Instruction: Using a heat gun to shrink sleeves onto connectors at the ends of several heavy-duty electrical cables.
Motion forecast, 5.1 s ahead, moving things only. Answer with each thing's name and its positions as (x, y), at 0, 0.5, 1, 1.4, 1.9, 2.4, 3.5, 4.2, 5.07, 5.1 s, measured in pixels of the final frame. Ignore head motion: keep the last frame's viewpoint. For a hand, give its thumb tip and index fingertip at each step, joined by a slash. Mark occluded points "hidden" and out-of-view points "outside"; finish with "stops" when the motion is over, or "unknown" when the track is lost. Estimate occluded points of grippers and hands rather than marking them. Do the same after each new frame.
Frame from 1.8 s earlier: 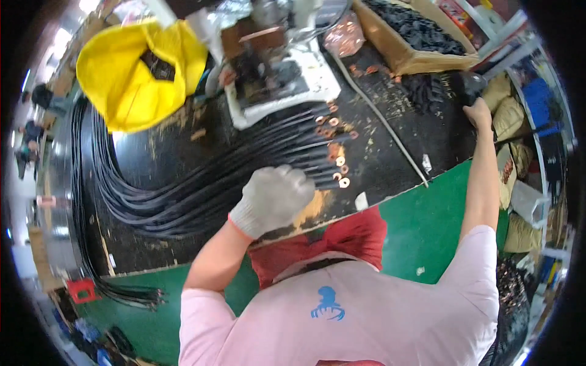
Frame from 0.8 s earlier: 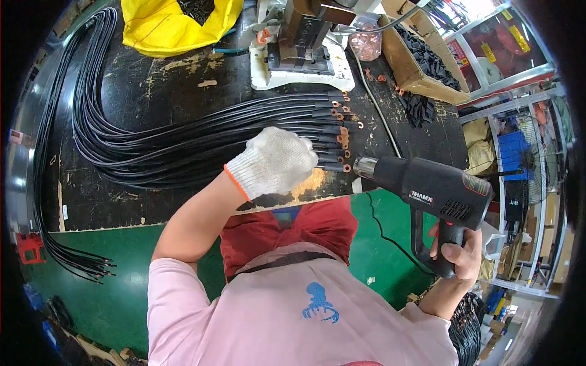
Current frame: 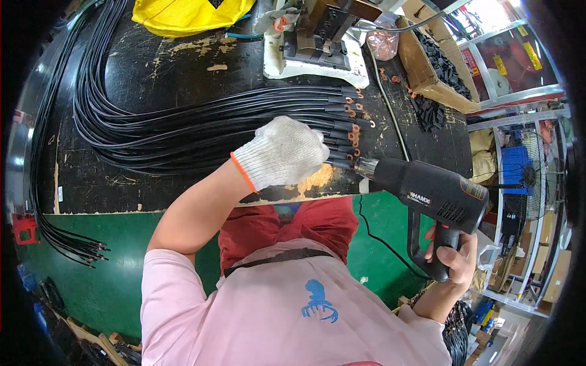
black heat gun: (434, 192) (434, 193) (433, 192) (430, 192) (433, 188) (417, 185) (424, 191) (422, 183) (427, 194) (429, 194)
left hand: (311, 162)/(301, 157) (309, 162)/(299, 155) (311, 163)/(298, 156) (312, 160)/(299, 154) (316, 143)/(308, 142) (320, 123)/(313, 117) (323, 126)/(318, 119) (323, 130)/(320, 122) (305, 163)/(300, 154) (304, 164)/(300, 154)
right hand: (441, 251)/(439, 220) (441, 252)/(439, 220) (438, 253)/(434, 222) (437, 253)/(433, 223) (438, 249)/(434, 221) (430, 248)/(425, 214) (437, 252)/(434, 216) (435, 248)/(430, 213) (434, 256)/(430, 228) (435, 255)/(432, 228)

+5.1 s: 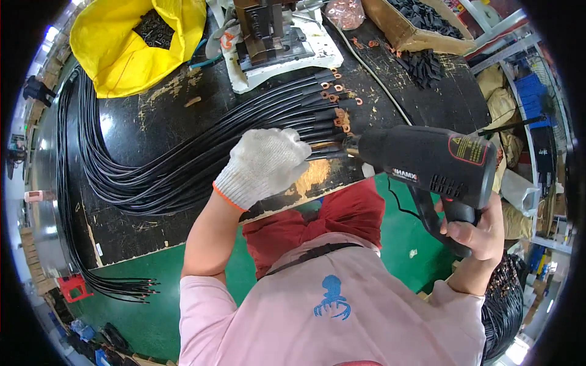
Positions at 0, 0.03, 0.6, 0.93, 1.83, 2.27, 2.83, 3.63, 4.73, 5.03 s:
black heat gun: (430, 164) (433, 164) (435, 167) (436, 151) (427, 130) (430, 134) (431, 135) (430, 148) (431, 141) (432, 140)
left hand: (300, 163)/(294, 156) (300, 164)/(294, 156) (300, 165)/(295, 152) (302, 164)/(299, 152) (310, 155)/(303, 149) (307, 155)/(301, 149) (307, 151)/(301, 146) (303, 154)/(294, 156) (292, 141)/(290, 132) (290, 138)/(288, 131)
right hand: (453, 233)/(447, 199) (455, 231)/(448, 200) (458, 235)/(450, 203) (456, 223)/(448, 186) (454, 189)/(459, 161) (455, 195)/(461, 165) (455, 199)/(456, 167) (454, 214)/(448, 184) (454, 209)/(447, 177) (456, 207)/(447, 177)

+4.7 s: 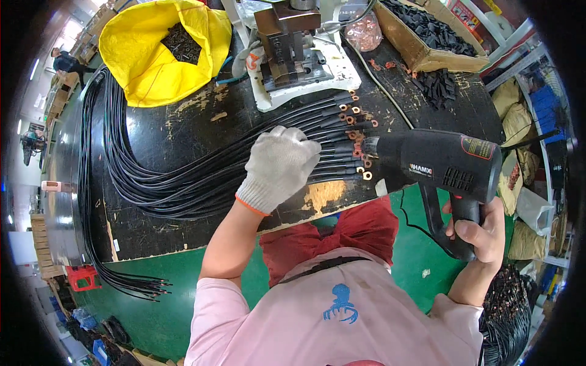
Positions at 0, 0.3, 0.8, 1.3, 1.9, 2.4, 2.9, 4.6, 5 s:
black heat gun: (440, 162) (440, 161) (432, 157) (420, 155) (424, 151) (418, 156) (416, 162) (430, 168) (439, 171)
left hand: (311, 159)/(309, 151) (309, 156)/(307, 150) (307, 157)/(307, 151) (307, 157)/(307, 154) (307, 157)/(305, 156) (308, 157)/(306, 156) (308, 156)/(307, 154) (319, 197)/(316, 172) (318, 199)/(313, 171)
right hand: (459, 228)/(454, 197) (461, 226)/(455, 196) (454, 221)/(450, 188) (446, 222)/(438, 188) (449, 219)/(442, 186) (446, 225)/(439, 191) (445, 230)/(437, 198) (457, 240)/(447, 209) (465, 243)/(458, 209)

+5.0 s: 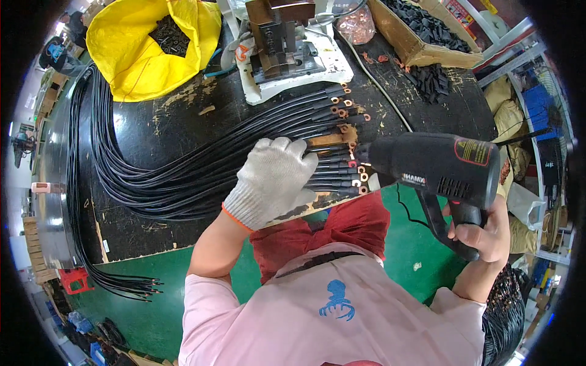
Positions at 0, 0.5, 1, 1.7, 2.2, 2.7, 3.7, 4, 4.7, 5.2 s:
black heat gun: (434, 167) (431, 178) (440, 197) (432, 132) (442, 148) (432, 153) (436, 147) (433, 146) (444, 143) (443, 150)
bundle of black cables with copper lugs: (158, 192) (158, 195) (161, 191) (163, 194) (161, 194) (141, 187) (169, 196) (169, 196) (169, 196) (168, 190)
left hand: (310, 194)/(304, 166) (308, 194)/(306, 162) (306, 193)/(307, 160) (307, 149)/(299, 134) (297, 150)/(299, 142) (296, 144)/(297, 137) (452, 275)/(475, 256) (459, 259)/(474, 248) (313, 129)/(310, 117) (315, 148)/(303, 146)
right hand: (461, 239)/(453, 204) (463, 243)/(455, 213) (466, 254)/(460, 227) (455, 203)/(450, 171) (462, 211)/(456, 180) (442, 213)/(440, 192) (463, 210)/(459, 183) (463, 200)/(461, 179) (462, 201)/(454, 185) (462, 213)/(455, 186)

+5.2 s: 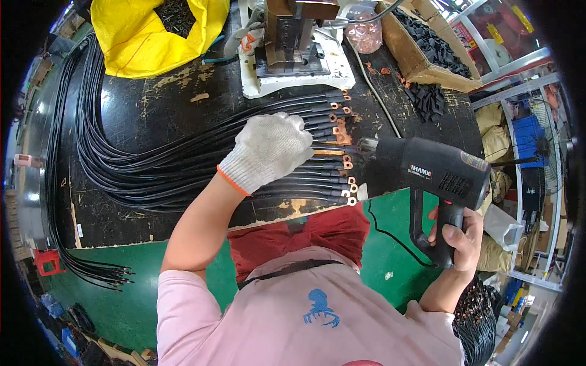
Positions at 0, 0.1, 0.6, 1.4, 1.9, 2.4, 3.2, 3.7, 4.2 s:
black heat gun: (435, 169) (434, 169) (433, 165) (423, 162) (435, 167) (424, 165) (416, 142) (413, 142) (408, 139)
left hand: (306, 151)/(294, 147) (306, 150)/(293, 147) (305, 150)/(293, 146) (304, 152)/(295, 146) (302, 153)/(296, 144) (302, 153)/(295, 144) (288, 142)/(278, 139) (290, 143)/(283, 144) (295, 140)/(286, 141)
right hand: (447, 231)/(441, 205) (447, 230)/(442, 204) (443, 226)/(439, 200) (439, 226)/(431, 197) (444, 228)/(438, 199) (439, 227)/(431, 198) (429, 206)/(423, 179) (429, 206)/(423, 179) (431, 198)/(429, 174)

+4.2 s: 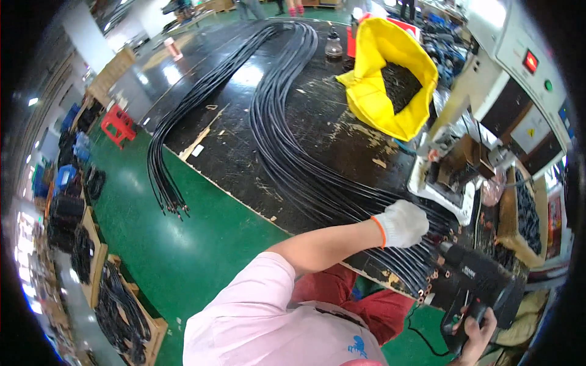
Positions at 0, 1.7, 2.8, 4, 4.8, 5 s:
black heat gun: (480, 274) (485, 271) (481, 264) (480, 267) (493, 269) (493, 272)
left hand: (415, 235)/(408, 232) (410, 225)/(407, 223) (409, 232)/(407, 232) (419, 229)/(414, 225) stops
right hand: (470, 320)/(476, 306) (474, 313)/(473, 303) (470, 309)/(472, 296) (476, 308)/(479, 293) (480, 313)/(485, 295) (479, 317)/(484, 298)

